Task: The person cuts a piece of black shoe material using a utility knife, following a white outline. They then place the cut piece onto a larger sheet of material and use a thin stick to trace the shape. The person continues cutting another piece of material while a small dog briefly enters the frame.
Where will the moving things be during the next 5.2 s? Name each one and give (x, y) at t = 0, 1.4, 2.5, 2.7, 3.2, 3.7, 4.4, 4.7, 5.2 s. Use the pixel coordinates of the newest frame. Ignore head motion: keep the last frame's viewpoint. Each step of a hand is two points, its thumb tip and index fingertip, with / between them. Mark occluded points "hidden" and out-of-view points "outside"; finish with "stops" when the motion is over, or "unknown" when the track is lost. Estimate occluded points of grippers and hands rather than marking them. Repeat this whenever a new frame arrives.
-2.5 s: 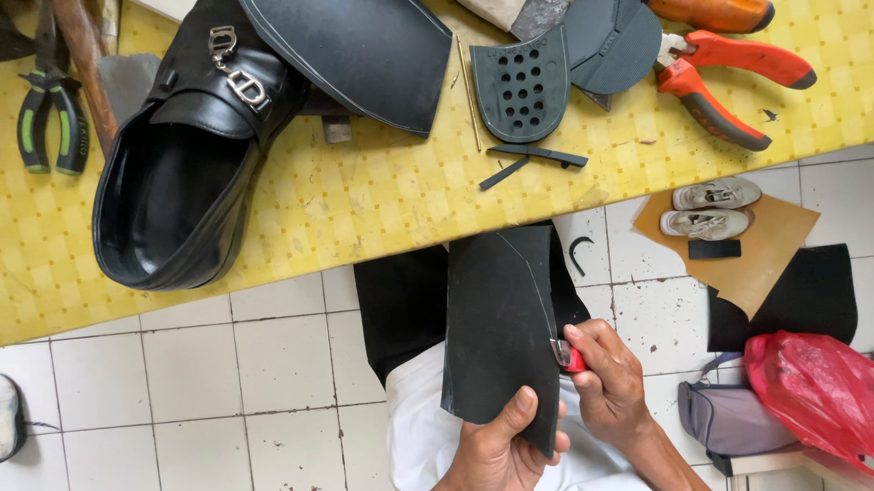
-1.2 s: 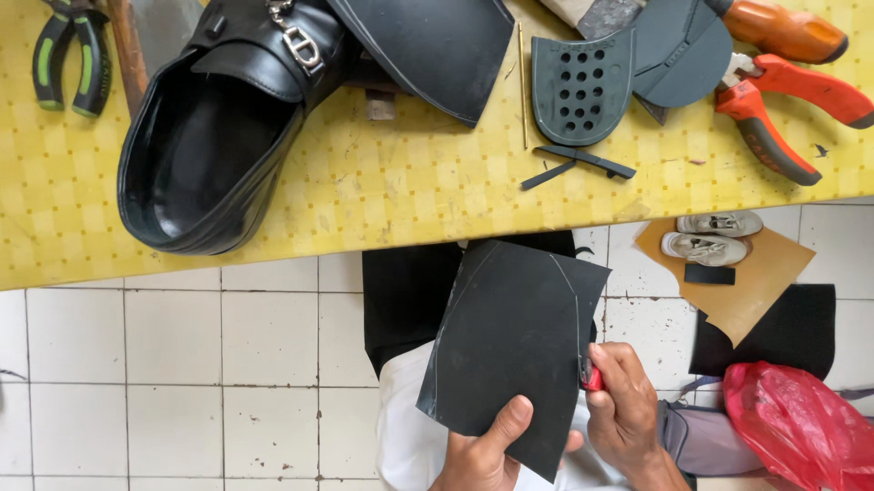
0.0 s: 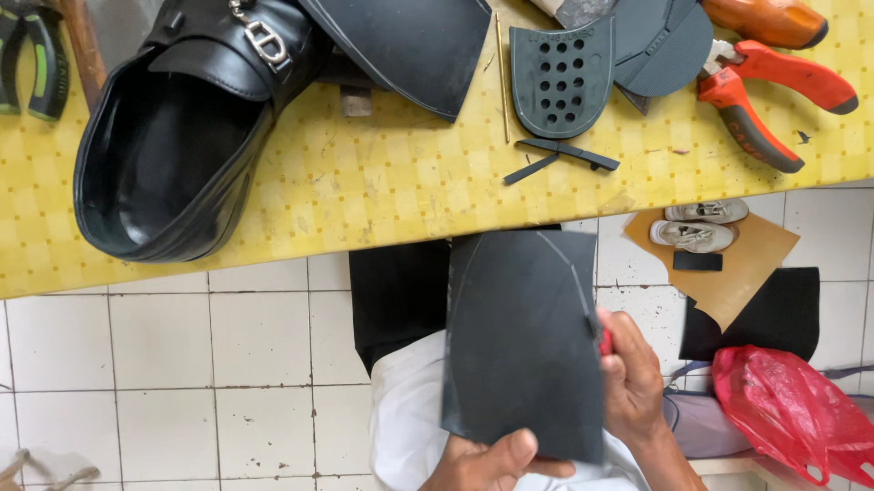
black sole sheet with white outline: (523, 344) (523, 337) (523, 339) (520, 341) (521, 340) (520, 339) (469, 336) (447, 347) (459, 406)
red utility knife: (604, 340) (599, 326) (598, 307) (595, 302) (595, 289) (595, 283) (564, 277) (634, 325) (547, 342)
left hand: (527, 438)/(524, 367) (511, 327)/(527, 299) (512, 329)/(528, 301) (510, 329)/(527, 306) (508, 329)/(526, 304) (505, 331)/(524, 306) (462, 318)/(489, 273) (456, 361)/(457, 352) (467, 364)/(477, 393)
right hand: (618, 365)/(603, 317) (611, 349)/(589, 304) (600, 328)/(588, 290) (598, 321)/(583, 289) (597, 307)/(574, 276) (593, 297)/(571, 265) (581, 292)/(585, 300) (644, 335)/(622, 304) (521, 387)/(509, 365)

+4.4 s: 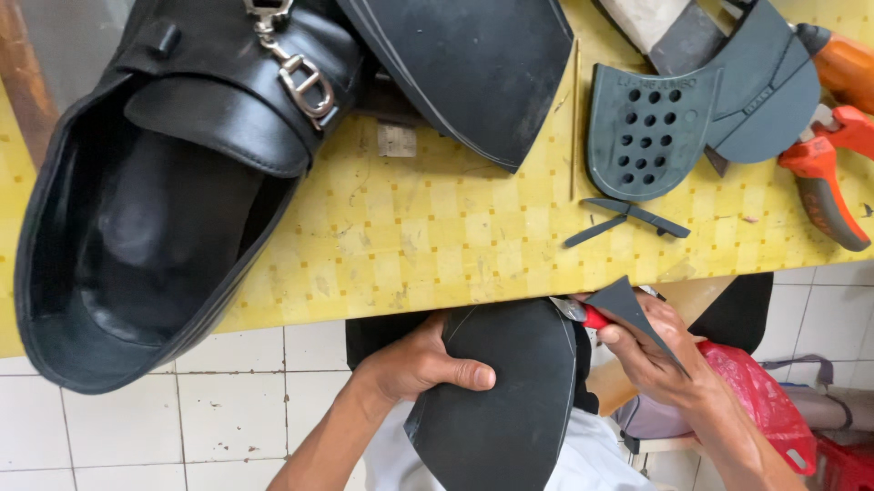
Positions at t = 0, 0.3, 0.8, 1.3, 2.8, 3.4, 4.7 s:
black sole sheet with white outline: (497, 396) (472, 406) (481, 469) (523, 347) (488, 319) (488, 317) (496, 311)
red utility knife: (587, 315) (657, 372) (573, 395) (609, 392) (600, 415) (596, 414) (650, 427)
left hand: (497, 385)/(513, 315) (485, 429)/(481, 410) (496, 430)/(501, 455) (560, 429)/(559, 376) (559, 390)/(529, 341) (559, 390)/(537, 356) (570, 395)/(548, 349)
right hand: (608, 338)/(607, 341) (670, 387)/(642, 344) (549, 449)/(528, 413) (574, 393)/(564, 371) (615, 446)/(595, 385) (609, 443)/(588, 387) (645, 405)/(647, 425)

